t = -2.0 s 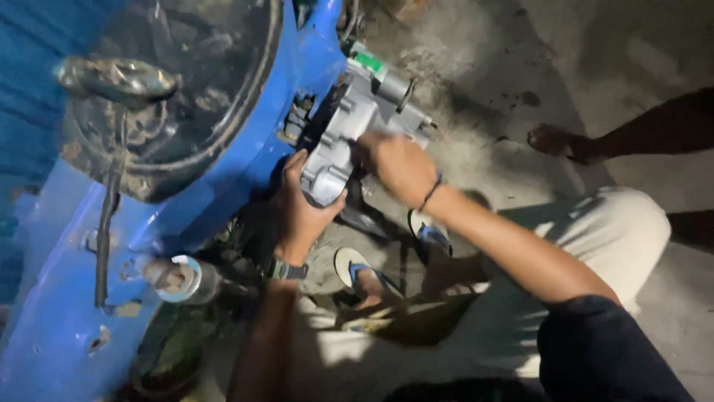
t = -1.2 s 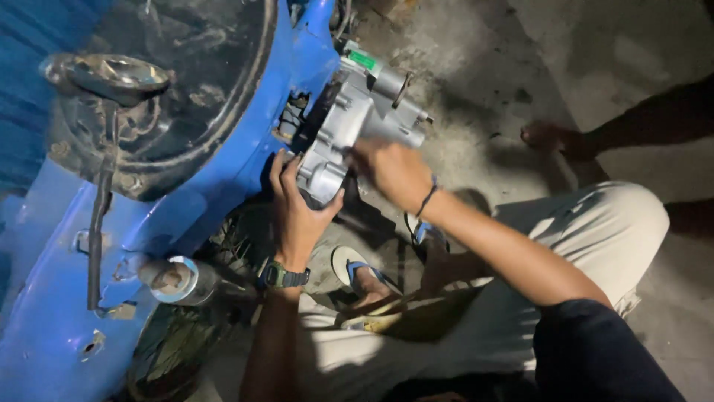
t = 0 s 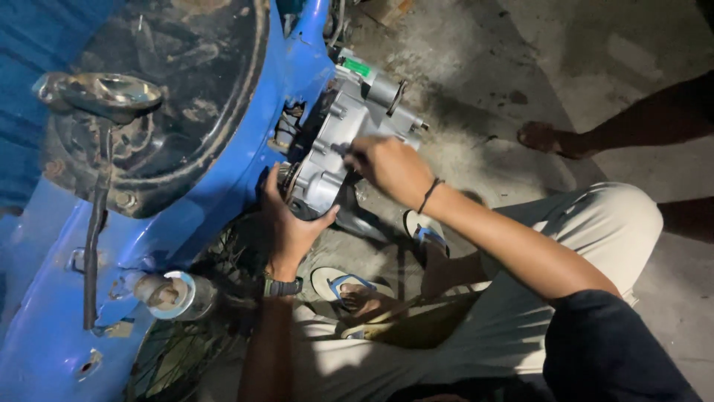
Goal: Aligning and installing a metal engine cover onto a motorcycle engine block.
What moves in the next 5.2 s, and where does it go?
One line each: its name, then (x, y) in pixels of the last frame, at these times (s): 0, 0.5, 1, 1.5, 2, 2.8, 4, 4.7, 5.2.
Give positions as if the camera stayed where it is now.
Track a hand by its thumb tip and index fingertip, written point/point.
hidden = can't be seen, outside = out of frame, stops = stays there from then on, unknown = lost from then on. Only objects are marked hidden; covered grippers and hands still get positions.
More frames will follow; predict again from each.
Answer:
small blue-handled brush: (356, 160) (359, 125) (361, 157) (369, 130) (360, 155) (365, 126) (348, 164) (350, 159) (364, 137)
left hand: (333, 209)/(278, 165) (332, 213)/(272, 163) (334, 211)/(275, 162) (333, 210)/(277, 163) (336, 211)/(289, 163) (334, 208)/(292, 165) stops
right hand: (352, 163)/(357, 162) (362, 130)/(368, 135) (350, 162)/(354, 162) (362, 134)/(370, 133) (355, 158)/(355, 157) (361, 132)/(368, 129) (349, 171)/(351, 172) (353, 170)/(355, 167) (360, 143)/(366, 136)

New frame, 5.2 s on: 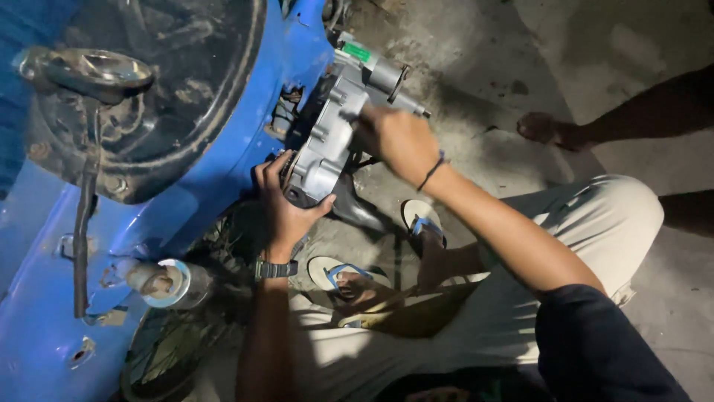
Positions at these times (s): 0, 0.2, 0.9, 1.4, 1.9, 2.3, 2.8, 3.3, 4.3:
small blue-handled brush: (364, 124) (349, 150) (345, 155) (356, 122) (344, 154) (358, 135) (347, 156) (365, 120) (357, 146)
right hand: (360, 130)/(366, 122) (346, 158)/(348, 151) (353, 161)/(348, 156) (359, 130)/(366, 127) (344, 162)/(349, 162) (351, 142)/(361, 142) (345, 163)/(353, 163) (360, 124)/(378, 129) (357, 154)/(360, 149)

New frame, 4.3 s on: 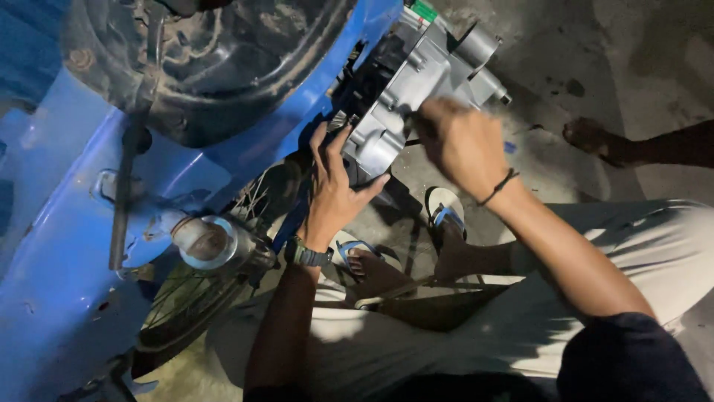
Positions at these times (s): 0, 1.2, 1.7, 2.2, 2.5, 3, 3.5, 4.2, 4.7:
small blue-handled brush: (419, 121) (387, 170) (392, 168) (387, 171) (388, 170) (390, 171) (389, 168) (396, 169) (393, 174)
left hand: (387, 177)/(349, 131) (376, 189)/(352, 129) stops
right hand: (417, 129)/(421, 124) (402, 182)/(398, 176) (410, 181)/(404, 158) (399, 180)/(405, 169) (407, 182)/(401, 164) (411, 180)/(406, 170) (397, 184)/(402, 177) (415, 178)/(398, 168) (408, 183)/(406, 180)

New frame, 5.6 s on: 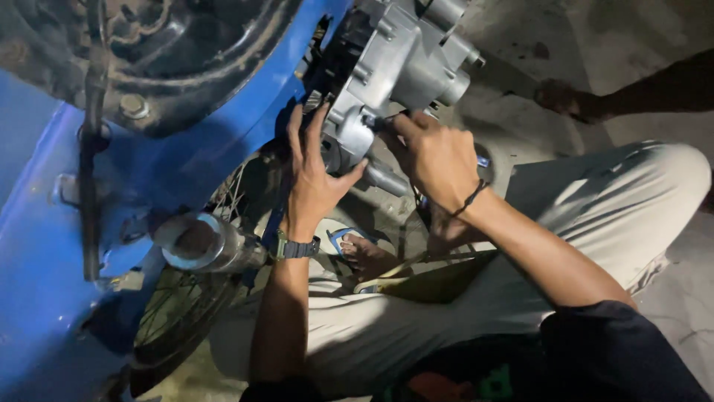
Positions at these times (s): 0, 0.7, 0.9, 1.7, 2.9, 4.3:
small blue-handled brush: (385, 124) (380, 147) (373, 145) (379, 130) (382, 126) (379, 140)
right hand: (398, 143)/(399, 133) (392, 154)/(390, 148) (389, 155)/(387, 150) (397, 143)/(394, 141) (394, 140)/(395, 130) (398, 145)/(385, 138)

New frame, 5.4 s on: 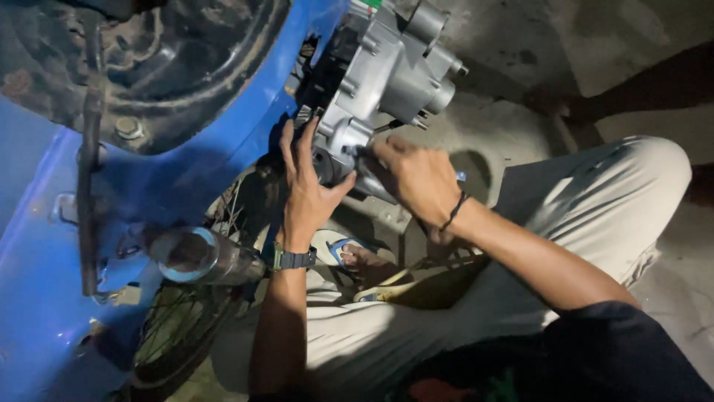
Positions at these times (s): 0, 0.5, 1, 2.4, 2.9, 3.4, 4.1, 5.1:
small blue-handled brush: (365, 154) (364, 154) (367, 134) (390, 156) hidden hidden (389, 141) (377, 155)
left hand: (354, 174)/(317, 120) (353, 173)/(315, 120) (354, 173)/(316, 120) (356, 170)/(317, 117) (359, 167)/(308, 114) (364, 170)/(297, 112) (362, 169)/(287, 109) (359, 177)/(291, 115)
right hand: (383, 164)/(380, 159) (377, 164)/(380, 159) (372, 149)/(376, 142) (394, 166)/(399, 161) unknown

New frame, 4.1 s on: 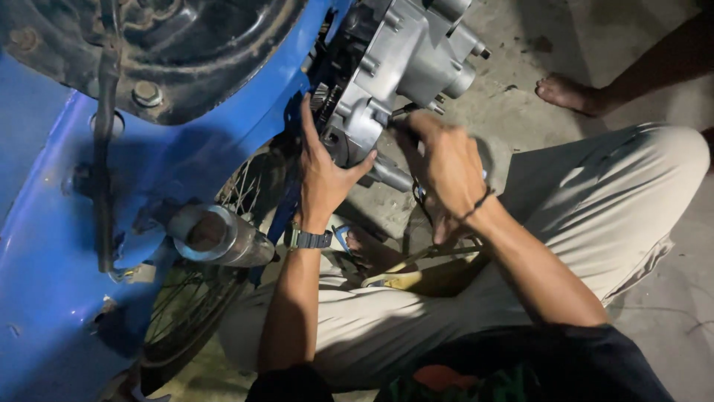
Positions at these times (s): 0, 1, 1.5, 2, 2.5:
small blue-handled brush: (403, 124) (389, 138) (397, 126) (370, 136) (382, 156)
left hand: (374, 153)/(299, 87) (370, 161)/(303, 94) (373, 154)/(300, 90) (364, 156)/(303, 101) (363, 159)/(298, 95)
right hand: (400, 144)/(400, 137) (403, 162)/(400, 151) (417, 150)/(405, 142) (388, 153)/(380, 149) (384, 167)/(387, 161)

